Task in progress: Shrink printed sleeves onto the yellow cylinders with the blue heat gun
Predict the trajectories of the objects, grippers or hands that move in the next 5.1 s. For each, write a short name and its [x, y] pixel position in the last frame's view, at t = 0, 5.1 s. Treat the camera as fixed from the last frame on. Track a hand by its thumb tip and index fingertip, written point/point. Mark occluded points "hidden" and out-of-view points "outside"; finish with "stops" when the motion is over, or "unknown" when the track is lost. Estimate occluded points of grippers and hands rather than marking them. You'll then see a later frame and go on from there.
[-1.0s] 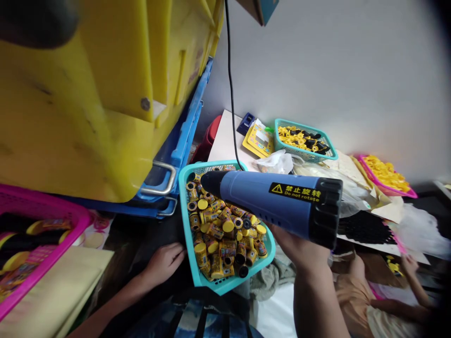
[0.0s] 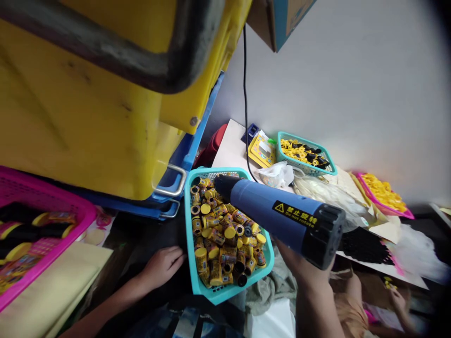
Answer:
blue heat gun: [282, 214] [358, 257]
pile of yellow cylinders with printed sleeves: [225, 236] [233, 230]
left hand: [183, 254]/[178, 266] [223, 223]/[226, 198]
right hand: [279, 235]/[293, 228] [318, 260]/[349, 238]

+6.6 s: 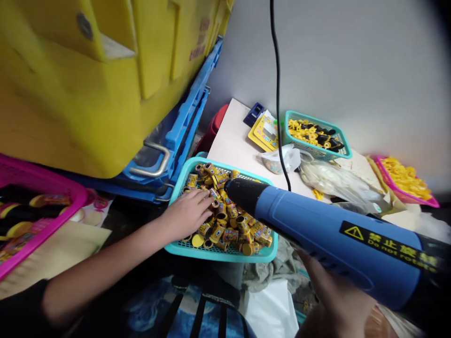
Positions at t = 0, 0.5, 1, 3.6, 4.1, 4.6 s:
blue heat gun: [342, 242] [344, 247] [333, 237] [327, 230] [313, 234] [301, 238]
left hand: [211, 210]/[214, 200] [190, 230]/[199, 225] [189, 227]/[198, 218] [202, 232]/[206, 215] [190, 243]/[198, 241] [170, 236]/[176, 237]
right hand: [295, 245]/[323, 227] [312, 251]/[327, 243] [302, 247]/[322, 228] [288, 242]/[306, 228] unknown

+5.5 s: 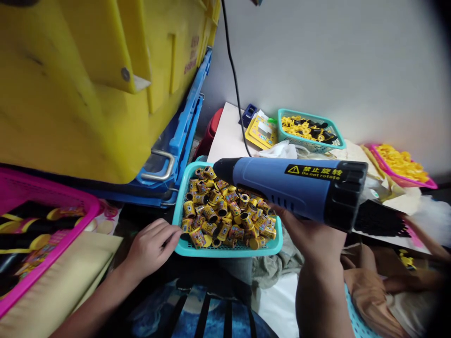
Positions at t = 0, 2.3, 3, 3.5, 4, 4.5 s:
blue heat gun: [295, 188] hidden [328, 219] [332, 219] [321, 231] [314, 215]
left hand: [178, 231]/[182, 235] [216, 186]/[223, 182] [191, 206]/[193, 204] [213, 192]/[219, 186] [195, 197]/[203, 187] [175, 204]/[179, 198]

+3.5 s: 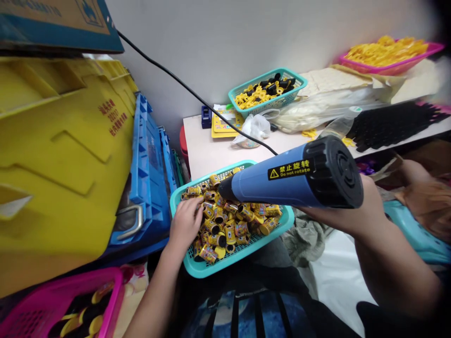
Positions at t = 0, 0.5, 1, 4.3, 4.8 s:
blue heat gun: [290, 178] [301, 190] [283, 180] hidden hidden
left hand: [201, 208]/[205, 199] [189, 221]/[192, 208] [174, 238]/[177, 231] [178, 248]/[183, 248] [176, 253]/[178, 261]
right hand: [299, 193]/[316, 193] [303, 208]/[317, 195] [282, 204]/[299, 193] unknown

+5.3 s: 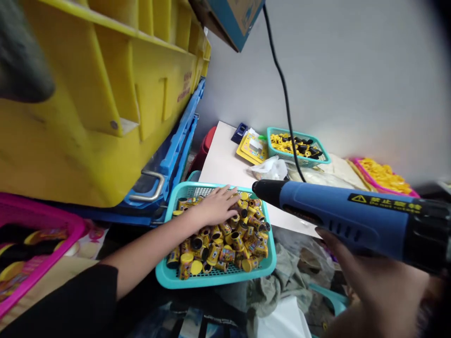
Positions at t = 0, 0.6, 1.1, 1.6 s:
blue heat gun: [352, 216] [297, 213] [284, 205] [265, 205]
left hand: [233, 213]/[236, 200] [186, 226]/[190, 212] [178, 228]/[182, 222] [167, 228]/[167, 229]
right hand: [321, 230]/[358, 210] [283, 232]/[299, 228] [275, 226]/[296, 219] [262, 227]/[277, 220]

